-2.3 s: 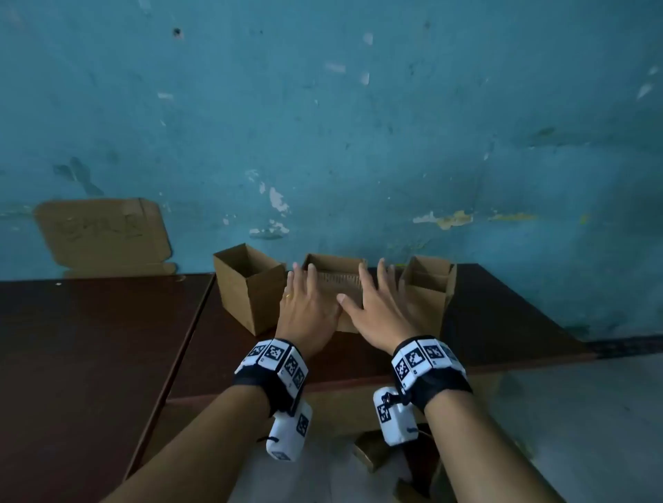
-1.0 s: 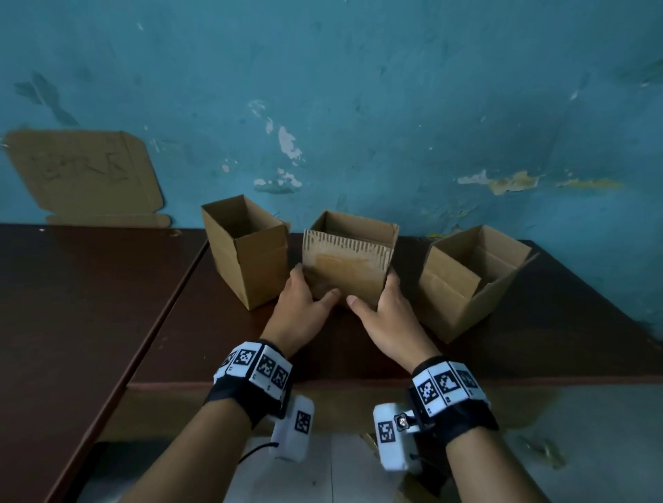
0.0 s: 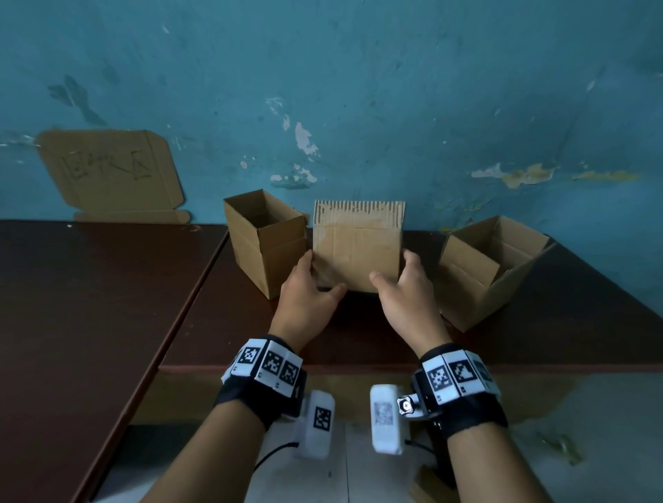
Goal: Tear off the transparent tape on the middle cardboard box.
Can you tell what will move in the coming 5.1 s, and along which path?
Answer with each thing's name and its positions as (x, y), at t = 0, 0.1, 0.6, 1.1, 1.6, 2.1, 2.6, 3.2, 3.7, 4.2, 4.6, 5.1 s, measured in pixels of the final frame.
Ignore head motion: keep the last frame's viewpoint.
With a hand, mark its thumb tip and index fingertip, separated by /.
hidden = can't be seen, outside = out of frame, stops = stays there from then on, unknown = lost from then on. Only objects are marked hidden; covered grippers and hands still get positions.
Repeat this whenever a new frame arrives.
taped cardboard box: (357, 247) (358, 246) (363, 237) (365, 239) (372, 237) (366, 241) (368, 243) (366, 242) (357, 227) (355, 229) (355, 233) (357, 238)
left hand: (343, 283)/(307, 248) (342, 282)/(307, 247) (326, 262)/(316, 238) (319, 254)/(318, 246) (329, 255)/(328, 248) (337, 256)/(333, 257) (339, 256)/(332, 255) (332, 254)/(333, 258) (339, 264)/(323, 239) (348, 264)/(322, 237) (347, 261)/(323, 237) (349, 263)/(316, 223)
right hand: (375, 271)/(400, 248) (379, 272)/(403, 246) (394, 263)/(410, 240) (382, 261)/(401, 245) (370, 266)/(418, 242) (356, 271)/(418, 240) (359, 271)/(421, 240) (359, 267)/(422, 238) (385, 252)/(387, 237) (361, 258)/(370, 245) (366, 257)/(379, 249) (391, 241)/(408, 235)

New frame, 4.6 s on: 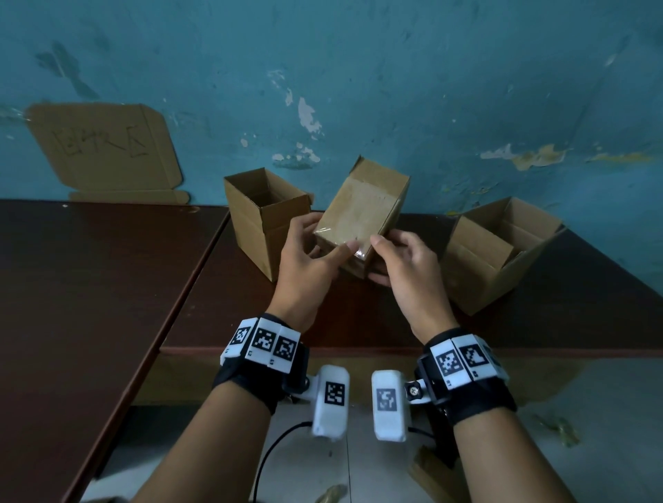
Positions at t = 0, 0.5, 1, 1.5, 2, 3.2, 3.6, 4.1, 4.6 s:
taped cardboard box: (363, 213) (365, 218) (381, 224) (366, 239) (358, 240) (369, 247) (372, 246) (370, 247) (377, 248)
left hand: (354, 242)/(329, 217) (356, 244)/(321, 202) (337, 235)/(329, 214) (331, 226)/(318, 214) (322, 227)/(315, 220) (334, 240)/(332, 232) (340, 232)/(336, 222) (339, 235)/(333, 237) (333, 242)/(326, 241)
right hand: (374, 238)/(386, 230) (401, 221)/(417, 215) (374, 244)/(447, 205) (384, 227)/(400, 229) (372, 231)/(388, 208) (354, 252)/(354, 226) (364, 246)/(364, 220) (360, 248)/(363, 221) (363, 252)/(362, 225)

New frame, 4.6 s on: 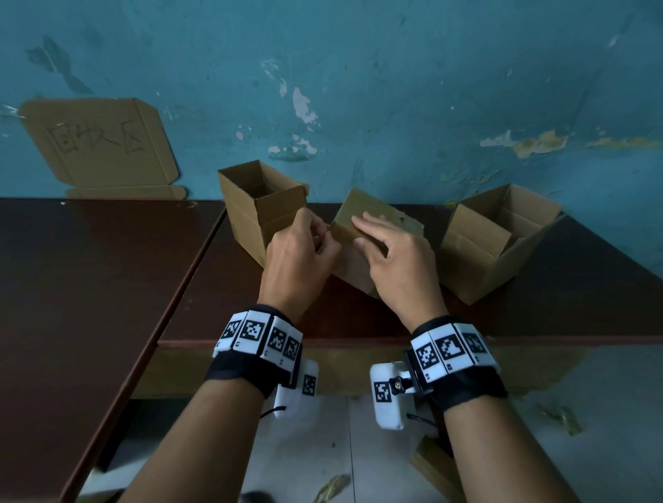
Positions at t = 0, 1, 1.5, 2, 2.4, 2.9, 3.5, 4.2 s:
taped cardboard box: (373, 239) (377, 243) (380, 244) (379, 242) (380, 242) (380, 243) (384, 246) (383, 258)
left hand: (329, 233)/(321, 232) (331, 243)/(326, 244) (339, 236)/(341, 238) (349, 250)/(347, 240) (346, 236)/(347, 235) (346, 231)/(344, 231) (345, 233)/(345, 232) (354, 274)/(354, 240)
right hand: (359, 243)/(358, 215) (368, 242)/(363, 216) (365, 242)/(375, 217) (365, 243)/(379, 217) (362, 235)/(378, 211) (368, 223)/(370, 215) (370, 216)/(371, 226) (381, 230)/(377, 222)

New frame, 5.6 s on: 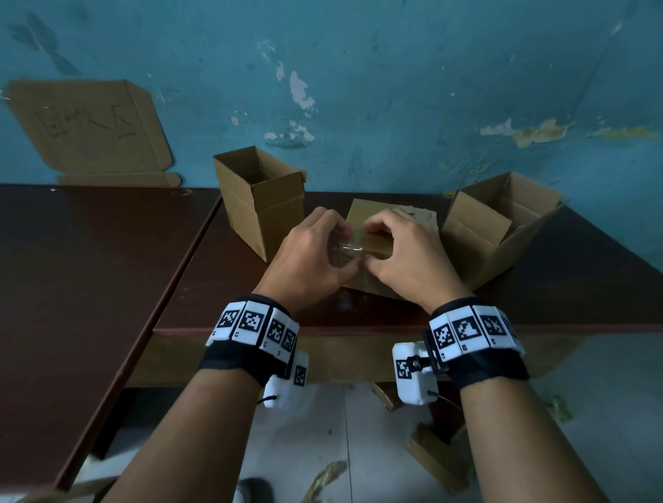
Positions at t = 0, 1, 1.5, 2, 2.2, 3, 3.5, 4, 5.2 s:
taped cardboard box: (385, 247) (386, 247) (383, 247) (383, 245) (382, 241) (376, 223) (378, 223) (379, 220) (382, 216)
tape scrap with brown paper residue: (349, 249) (340, 237) (335, 232) (329, 232) (328, 224) (336, 199) (304, 197) (331, 212) hidden
left hand: (357, 259)/(349, 240) (351, 242)/(347, 239) (331, 226)/(327, 231) (317, 227)/(313, 225) (313, 219)/(309, 213) (321, 204)/(318, 204) (309, 203)/(316, 197) (310, 200)/(305, 201) (349, 285)/(351, 285)
right hand: (363, 255)/(365, 226) (360, 254)/(365, 225) (364, 256)/(365, 229) (358, 255)/(365, 229) (361, 248)/(368, 219) (340, 249)/(376, 196) (349, 242)/(392, 200) (356, 238)/(383, 192) (356, 224)/(406, 196)

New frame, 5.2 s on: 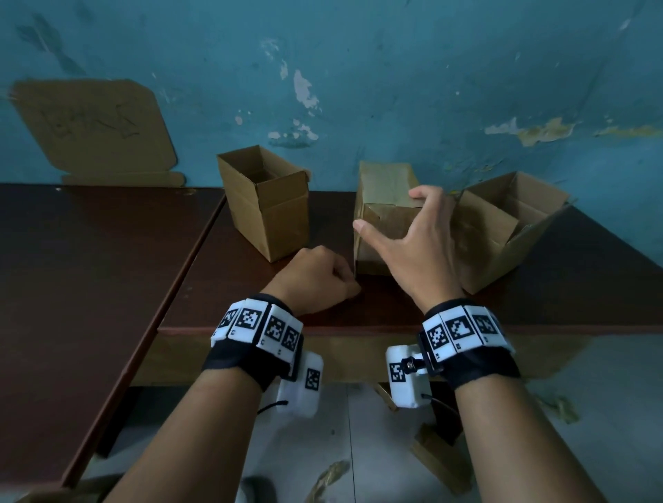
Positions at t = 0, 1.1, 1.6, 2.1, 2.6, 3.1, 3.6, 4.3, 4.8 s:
taped cardboard box: (387, 216) (357, 220) stops
left hand: (354, 284)/(356, 285) (351, 223)/(334, 213) (364, 227)/(343, 216) (359, 213)/(352, 188) (348, 204)/(340, 188) (341, 198)/(339, 197) (353, 202)/(343, 188) (352, 208)/(346, 187) (341, 206)/(344, 193)
right hand: (361, 224)/(412, 195) (373, 220)/(390, 218) (383, 216)/(382, 219) (374, 211)/(371, 208) (372, 204)/(367, 208) (367, 203)/(365, 209) (375, 203)/(371, 208) (374, 202)/(370, 206) (365, 206)/(365, 203)

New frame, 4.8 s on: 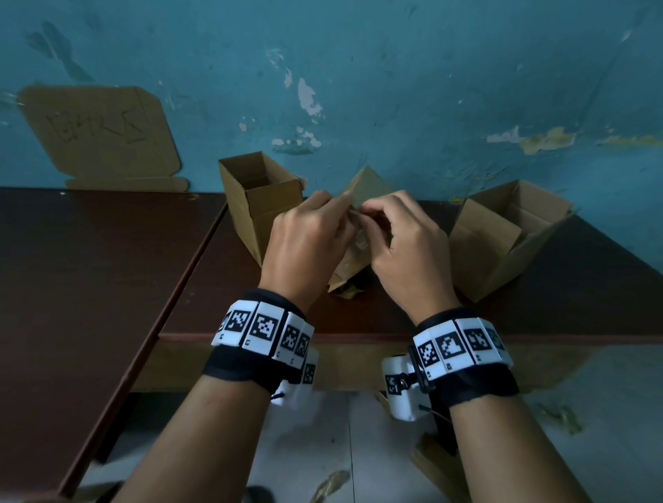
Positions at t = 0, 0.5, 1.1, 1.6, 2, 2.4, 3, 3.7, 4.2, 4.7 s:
taped cardboard box: (360, 223) (355, 222) (346, 225) (342, 229) (340, 211) (357, 205) (355, 203) (360, 204) (377, 217) (369, 242)
tall open cardboard box: (260, 204) (259, 208) (254, 208) (244, 212) stops
transparent tape strip: hidden (363, 219) (369, 219) (368, 224) (380, 199) (373, 202) (365, 210) (362, 198) (394, 207) (392, 197)
left hand: (344, 213)/(346, 200) (366, 233)/(362, 216) (355, 221)/(353, 227) (358, 239)/(348, 219) (360, 243)/(343, 214) (358, 239)/(338, 210) (337, 215)/(353, 191) (340, 231)/(357, 204) (367, 256)/(345, 216) (359, 263)/(356, 223)
right hand: (367, 213)/(367, 210) (377, 219)/(377, 212) (379, 219)/(380, 223) (377, 223)/(382, 226) (396, 203)/(397, 209) (389, 198)/(390, 200) (393, 202)/(389, 204) (412, 195)/(405, 195) (399, 214)/(395, 211) (421, 196)/(417, 194)

